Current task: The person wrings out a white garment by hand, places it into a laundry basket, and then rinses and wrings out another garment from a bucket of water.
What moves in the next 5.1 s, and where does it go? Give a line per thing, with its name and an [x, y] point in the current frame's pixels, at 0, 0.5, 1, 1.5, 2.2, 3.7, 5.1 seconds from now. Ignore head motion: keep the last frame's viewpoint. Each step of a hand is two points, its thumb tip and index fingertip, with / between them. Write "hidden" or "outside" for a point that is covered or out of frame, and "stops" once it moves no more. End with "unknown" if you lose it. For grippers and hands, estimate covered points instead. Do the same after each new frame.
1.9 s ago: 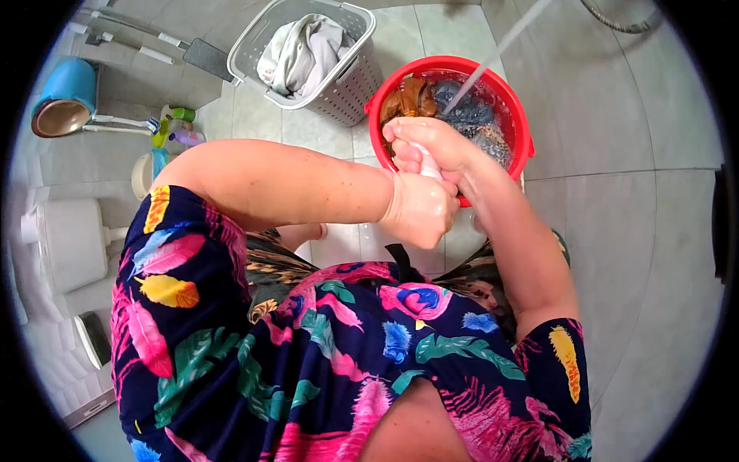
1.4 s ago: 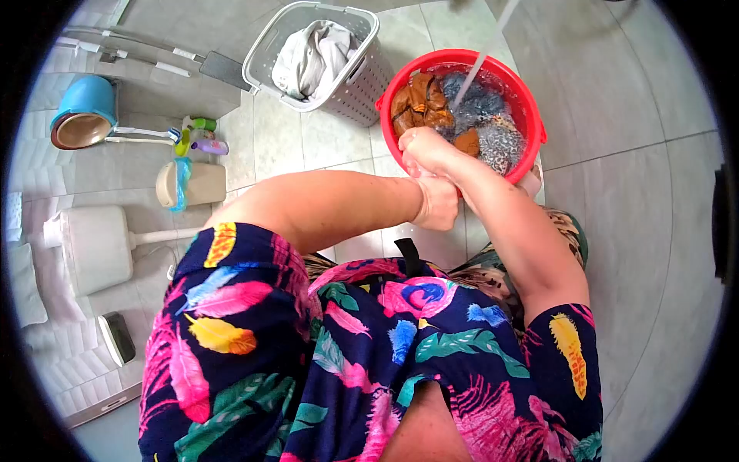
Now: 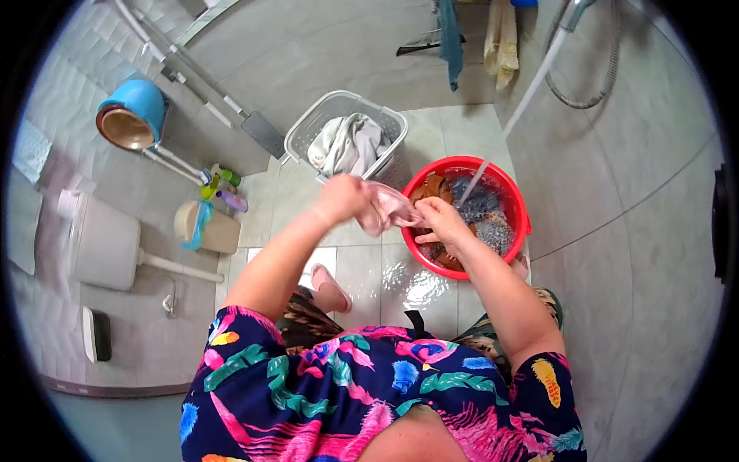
small pale pink garment: [387, 208] [377, 131] [385, 140] stops
brown garment: [433, 194] [433, 194] [437, 209] [463, 219] [447, 202] [477, 220] [467, 211]
left hand: [372, 189]/[362, 193] [381, 110]/[375, 120] [471, 258]/[467, 240] [475, 185]/[474, 194] [499, 206]/[484, 196] [489, 203]/[484, 201] [439, 223]/[425, 195]
right hand: [419, 202]/[415, 208] [475, 173]/[470, 180] [509, 171]/[502, 173] [495, 186]/[489, 188] [483, 191]/[471, 185] [475, 179]/[459, 181] [507, 175]/[495, 181]

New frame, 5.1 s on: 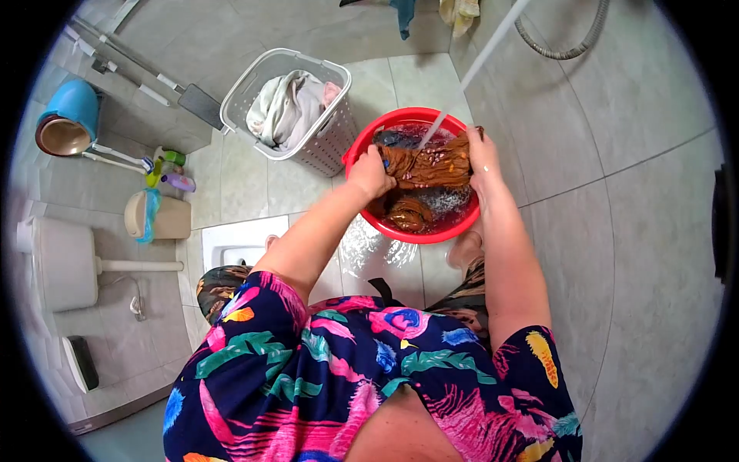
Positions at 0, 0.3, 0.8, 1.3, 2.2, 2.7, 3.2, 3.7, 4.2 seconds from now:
brown garment: [425, 169] [419, 195] [417, 201] [387, 197] [358, 203] [367, 225] [383, 237] [345, 203] [346, 202]
left hand: [394, 183]/[375, 153] [410, 197]/[411, 176] [396, 177]/[393, 175] [419, 134]/[393, 95] [341, 188]/[375, 174] [383, 194]/[399, 183] [383, 224]/[375, 209] [348, 186]/[366, 198] [344, 158]/[373, 169]
right hand: [470, 127]/[456, 134] [435, 169]/[443, 142] [435, 181]/[439, 150] [393, 152]/[392, 124] [375, 145]/[371, 144] [347, 159]/[351, 159] [366, 172]/[383, 168] [383, 85]/[326, 99] [378, 126]/[359, 139]

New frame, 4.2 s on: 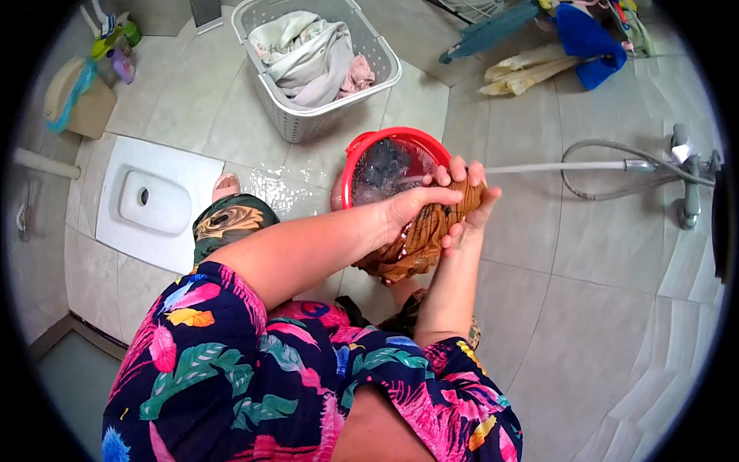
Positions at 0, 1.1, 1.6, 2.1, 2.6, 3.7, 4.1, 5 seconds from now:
brown garment: [424, 229] [407, 252] [415, 235] [422, 198] [432, 262] [419, 204] [390, 226] [395, 215]
left hand: [456, 194]/[467, 215] [442, 234]/[434, 221] [439, 223]/[433, 209] [450, 213]/[434, 180] [440, 312]/[459, 298] [431, 162]/[447, 183] [441, 216]/[441, 229] [445, 206]/[443, 216]
right hand: [503, 193]/[474, 186] [424, 171]/[422, 191] [439, 160]/[435, 177] [427, 246]/[358, 216] [447, 240]/[422, 228] [437, 209]/[430, 202] [418, 236]/[417, 226] [476, 194]/[450, 175]

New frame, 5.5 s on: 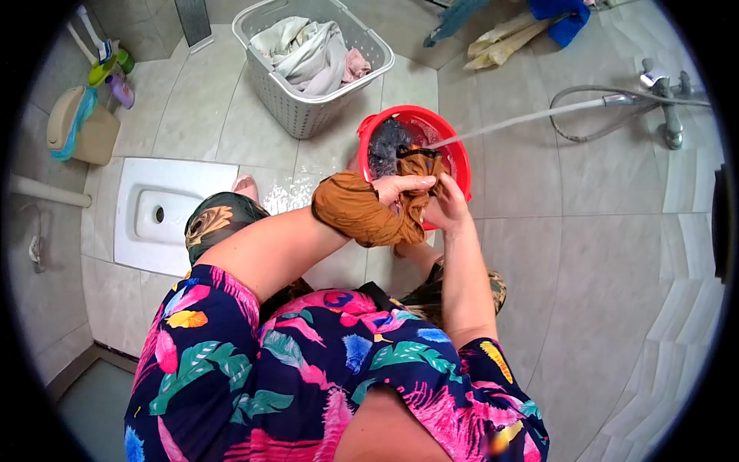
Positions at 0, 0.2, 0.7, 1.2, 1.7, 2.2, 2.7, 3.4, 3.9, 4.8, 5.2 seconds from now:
brown garment: [375, 210] [381, 215] [377, 215] [388, 234] [358, 220] [372, 216] [381, 224] [373, 196] [356, 178] [413, 146] [374, 148]
left hand: [433, 179]/[436, 193] [435, 186]/[458, 185] [422, 203]/[428, 200] [421, 217]/[416, 223] [424, 185]/[438, 198] [430, 196]/[425, 200] [408, 206]/[402, 205] [406, 172]/[405, 175] [386, 145]/[383, 148] [437, 214]/[448, 191] [435, 242]/[436, 232]
right hand: [445, 170]/[410, 165] [474, 185]/[412, 137] [436, 157]/[429, 157] [400, 162]/[394, 166] [466, 135]/[415, 101] [421, 132]/[426, 161] [388, 146]/[389, 168] [413, 129]/[390, 151] [359, 204]/[367, 153] [421, 134]/[395, 139] [375, 152]/[373, 167]

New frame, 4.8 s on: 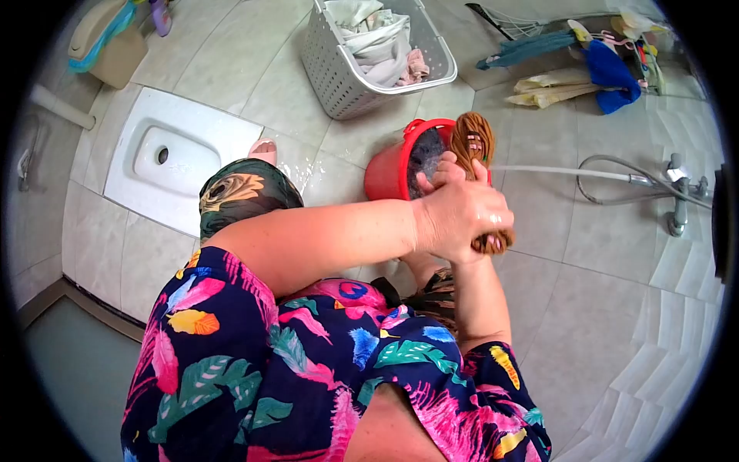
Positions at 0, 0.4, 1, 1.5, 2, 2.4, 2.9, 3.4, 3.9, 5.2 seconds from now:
brown garment: [477, 173] [434, 161] [397, 171] [400, 168] [481, 141] [362, 202] [382, 232] [387, 251] [378, 252] [392, 185]
left hand: [482, 244]/[501, 227] [465, 266]/[470, 258] [450, 267]/[451, 258] [434, 269]/[445, 260] [432, 72]/[437, 87] [435, 92]/[455, 138] [451, 123]/[487, 174] [488, 229]/[483, 239] [491, 202]/[489, 219] [443, 128]/[448, 145]
right hand: [483, 164]/[458, 160] [438, 167]/[427, 179] [401, 197]/[398, 192] [402, 193]/[401, 191] [483, 138]/[484, 128] [377, 210]/[367, 181] [478, 135]/[459, 120] [566, 161]/[494, 152] [535, 133]/[502, 168] [471, 94]/[467, 98]

